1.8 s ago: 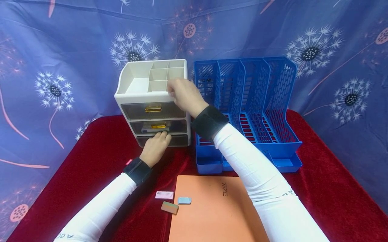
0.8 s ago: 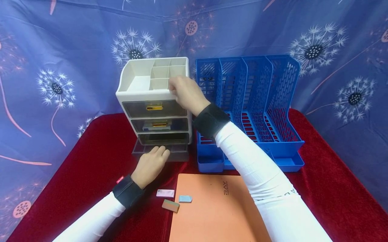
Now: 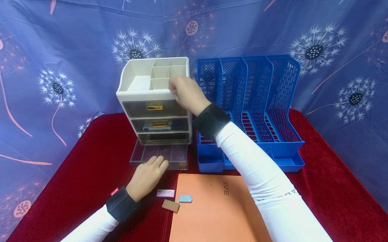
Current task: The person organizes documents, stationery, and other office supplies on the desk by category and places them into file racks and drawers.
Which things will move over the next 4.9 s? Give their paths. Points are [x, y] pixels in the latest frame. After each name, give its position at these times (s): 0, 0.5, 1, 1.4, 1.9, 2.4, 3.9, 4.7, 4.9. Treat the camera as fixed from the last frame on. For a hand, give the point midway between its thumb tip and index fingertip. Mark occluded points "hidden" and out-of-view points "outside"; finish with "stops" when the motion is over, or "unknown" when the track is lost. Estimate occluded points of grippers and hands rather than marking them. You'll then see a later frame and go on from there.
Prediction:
pink eraser: [166, 193] [166, 193] [166, 193] [166, 193] [166, 193] [166, 192] [160, 147] stops
left hand: [163, 166] [164, 169] [167, 186] [166, 195] [169, 196] [169, 195] [164, 150] stops

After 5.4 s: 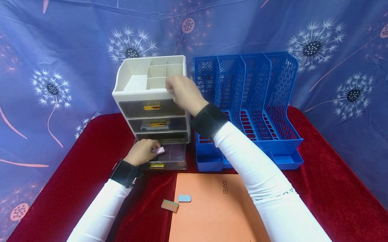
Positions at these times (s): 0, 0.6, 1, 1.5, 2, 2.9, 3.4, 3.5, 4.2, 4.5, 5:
left hand: [160, 153] [159, 154] [160, 154] [160, 153] [160, 152] [164, 150] [174, 161] [175, 163] [193, 197] [193, 201] [194, 202]

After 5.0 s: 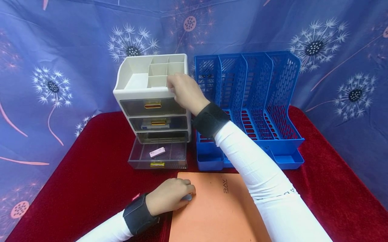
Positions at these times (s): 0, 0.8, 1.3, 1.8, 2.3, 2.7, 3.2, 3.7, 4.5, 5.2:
light blue eraser: [187, 198] [180, 176] [170, 160] [164, 149] [165, 151] [165, 151] [167, 153] stops
left hand: [194, 201] [187, 178] [178, 162] [171, 151] [170, 153] [171, 154] [172, 155] [170, 154] [170, 163] [176, 207]

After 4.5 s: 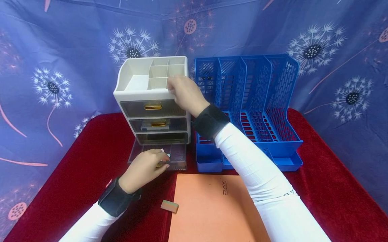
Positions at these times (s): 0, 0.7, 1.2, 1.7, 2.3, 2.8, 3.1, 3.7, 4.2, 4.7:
brown and gray eraser: [170, 206] [170, 206] [171, 207] [171, 207] [171, 203] [169, 191] [168, 177] [170, 156] [173, 149] [175, 148]
left hand: [170, 165] [175, 209] [173, 212] [175, 212] [175, 208] [174, 196] [172, 182] [174, 160] [177, 152] [179, 150]

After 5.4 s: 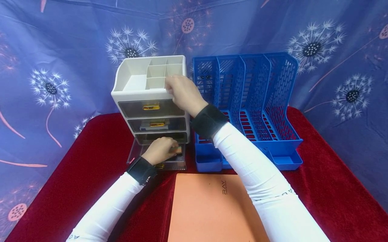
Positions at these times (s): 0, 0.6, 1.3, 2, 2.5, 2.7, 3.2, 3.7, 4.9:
left hand: [179, 152] [180, 154] [180, 155] [174, 152] [168, 158] [167, 162] [163, 172] [159, 170] [162, 165]

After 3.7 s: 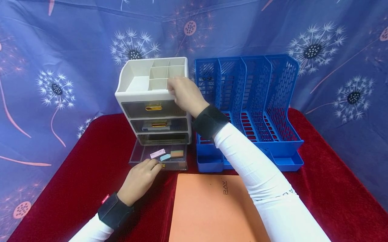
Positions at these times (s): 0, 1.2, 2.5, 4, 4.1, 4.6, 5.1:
translucent gray drawer with gold handle: [159, 157] [160, 156] [162, 146] [163, 138] stops
left hand: [161, 169] [163, 165] [167, 149] [167, 139] [166, 139] [167, 139] [171, 142]

